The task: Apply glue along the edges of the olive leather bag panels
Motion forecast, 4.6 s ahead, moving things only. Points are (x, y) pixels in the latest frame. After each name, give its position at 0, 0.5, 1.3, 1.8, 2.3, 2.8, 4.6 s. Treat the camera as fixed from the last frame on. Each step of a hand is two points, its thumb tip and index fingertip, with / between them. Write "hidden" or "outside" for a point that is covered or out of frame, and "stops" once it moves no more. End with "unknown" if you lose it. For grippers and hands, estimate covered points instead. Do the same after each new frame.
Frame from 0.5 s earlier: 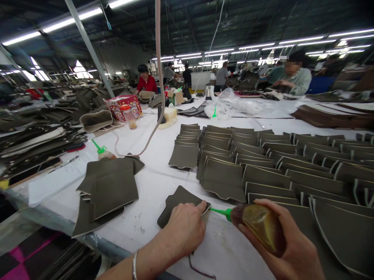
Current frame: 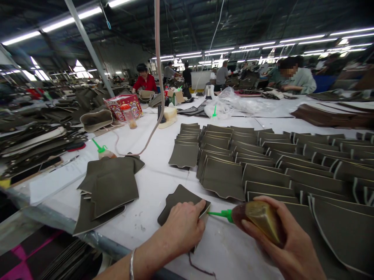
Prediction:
amber glue bottle with green nozzle: (257, 220) (257, 225) (252, 248) (258, 247) (255, 243) (257, 234) (259, 237)
right hand: (247, 218)/(254, 202) (248, 222)/(254, 208) (248, 240)/(251, 222) (248, 242)/(253, 222) (251, 238)/(256, 220) (249, 231)/(255, 215) (250, 234)/(256, 218)

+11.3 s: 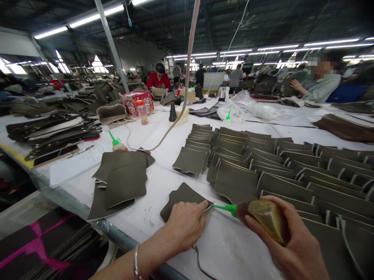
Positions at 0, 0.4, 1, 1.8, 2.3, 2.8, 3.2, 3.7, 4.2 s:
amber glue bottle with green nozzle: (262, 218) (262, 218) (257, 238) (257, 254) (260, 257) (260, 246) (260, 238) (264, 222) (265, 226)
right hand: (250, 216)/(262, 202) (253, 216)/(262, 204) (251, 231)/(254, 217) (251, 245)/(255, 227) (252, 250)/(256, 230) unknown

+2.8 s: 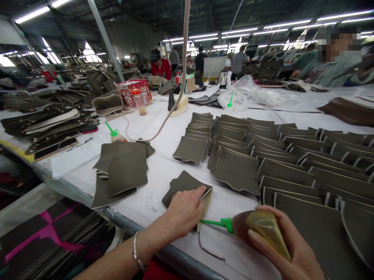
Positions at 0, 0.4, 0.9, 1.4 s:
amber glue bottle with green nozzle: (259, 227) (259, 220) (264, 204) (264, 209)

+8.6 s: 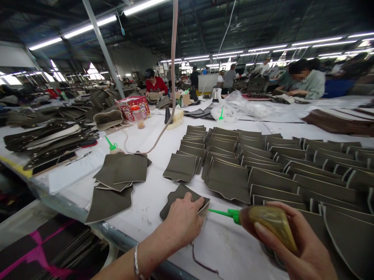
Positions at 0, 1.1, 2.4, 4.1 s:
amber glue bottle with green nozzle: (267, 226) (255, 215) (254, 228) (255, 246)
right hand: (260, 223)/(267, 207) (245, 211)/(255, 201) (245, 226)/(251, 213) (249, 239)/(256, 225)

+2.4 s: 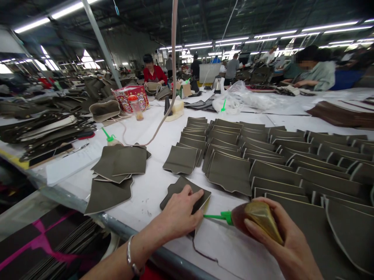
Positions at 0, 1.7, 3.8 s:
amber glue bottle with green nozzle: (256, 220) (256, 238) (271, 219)
right hand: (247, 218)/(253, 205) (251, 231)/(258, 217) (270, 215)/(263, 200)

